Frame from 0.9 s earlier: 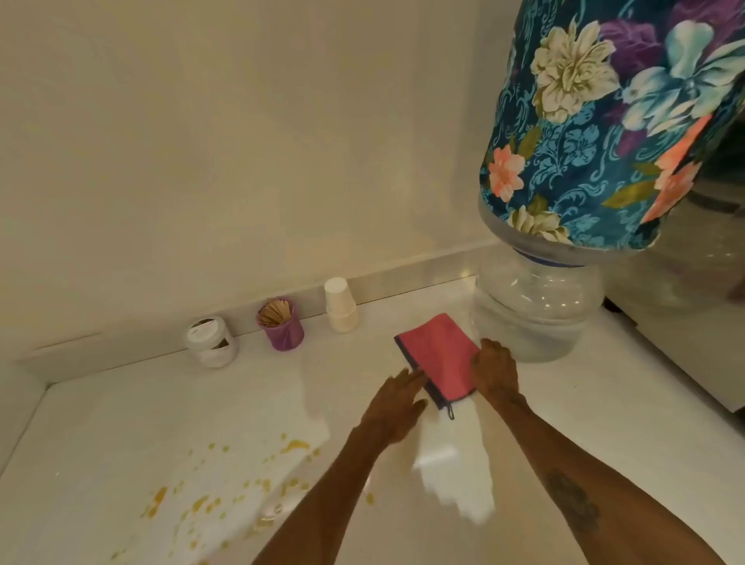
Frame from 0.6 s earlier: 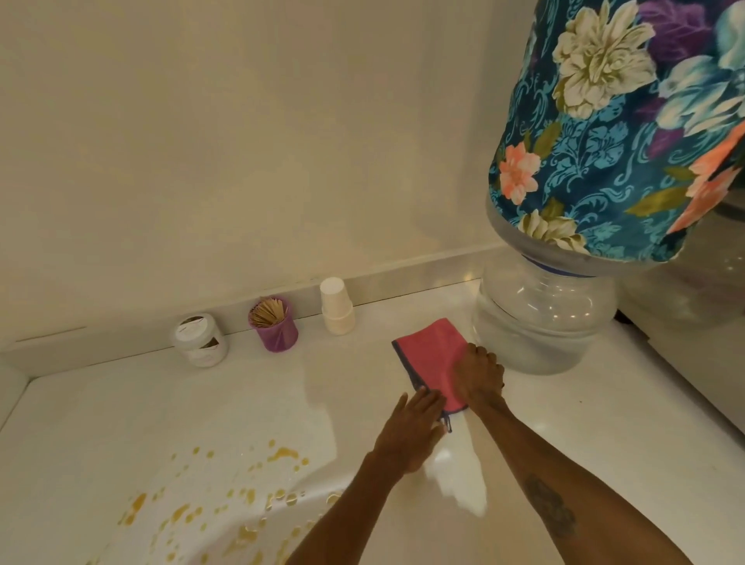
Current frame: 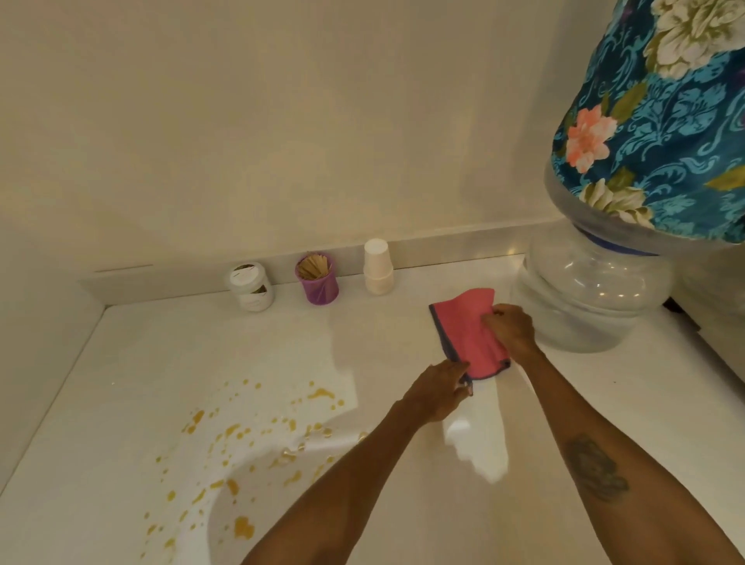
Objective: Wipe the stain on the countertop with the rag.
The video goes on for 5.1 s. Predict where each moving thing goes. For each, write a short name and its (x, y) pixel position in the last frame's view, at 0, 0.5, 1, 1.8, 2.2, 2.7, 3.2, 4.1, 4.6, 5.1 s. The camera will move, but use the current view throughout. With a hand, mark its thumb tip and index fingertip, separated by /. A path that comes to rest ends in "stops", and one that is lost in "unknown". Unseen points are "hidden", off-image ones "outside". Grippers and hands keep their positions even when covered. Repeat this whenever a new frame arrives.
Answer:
pink rag with dark trim: (470, 333) (448, 344) (386, 443) (369, 439) (354, 384) (332, 376) (251, 437) (154, 512) (202, 490) (338, 475)
left hand: (464, 388)/(464, 372) (339, 381)/(342, 353) (163, 442)/(154, 412) (92, 472)/(91, 448) (89, 468)/(91, 443) (90, 468)/(91, 439) (89, 470)/(90, 441) (91, 473)/(92, 444) (100, 473)/(102, 442) (102, 471)/(103, 441)
right hand: (487, 320)/(484, 327) (439, 343)/(448, 332) (357, 426)/(365, 437) (351, 414)/(367, 390) (327, 374)/(334, 345) (316, 368)/(311, 341) (234, 436)/(220, 417) (115, 534)/(112, 510) (161, 517)/(157, 486) (316, 468)/(309, 431)

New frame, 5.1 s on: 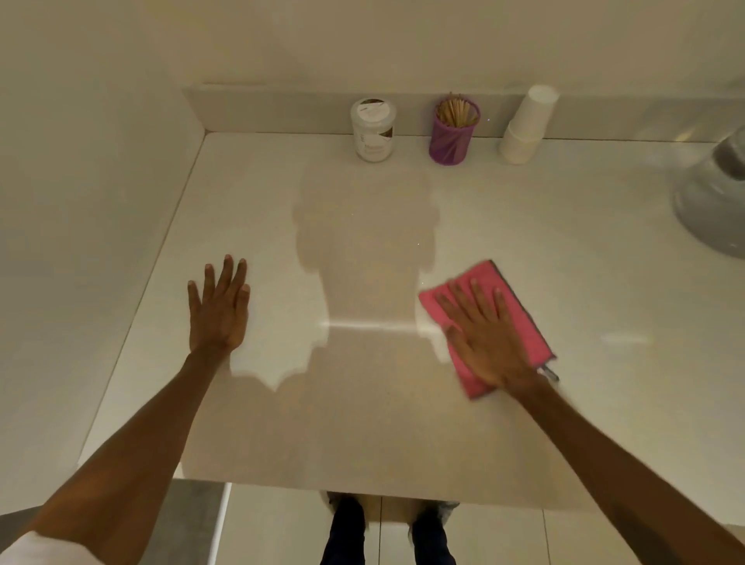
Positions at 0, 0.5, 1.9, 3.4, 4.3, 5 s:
pink rag with dark trim: (487, 328) (447, 374) (569, 258) (443, 386) (525, 235) (353, 277)
right hand: (454, 321)/(446, 287) (428, 372)/(415, 342) (534, 235)/(556, 214) (405, 383)/(403, 342) (486, 217)/(504, 191) (324, 274)/(312, 250)

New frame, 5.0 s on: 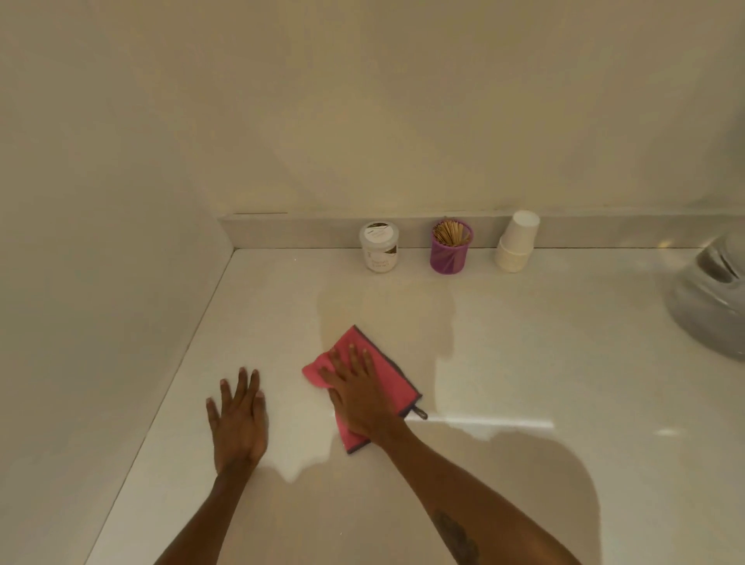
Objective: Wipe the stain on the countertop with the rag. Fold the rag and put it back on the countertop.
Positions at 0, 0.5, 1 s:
pink rag with dark trim: (362, 387) (363, 380) (426, 358)
left hand: (255, 396)/(250, 374) (284, 371)/(289, 359) (390, 343)/(393, 343)
right hand: (334, 385)/(324, 360) (394, 345)/(355, 343) (469, 322)/(415, 328)

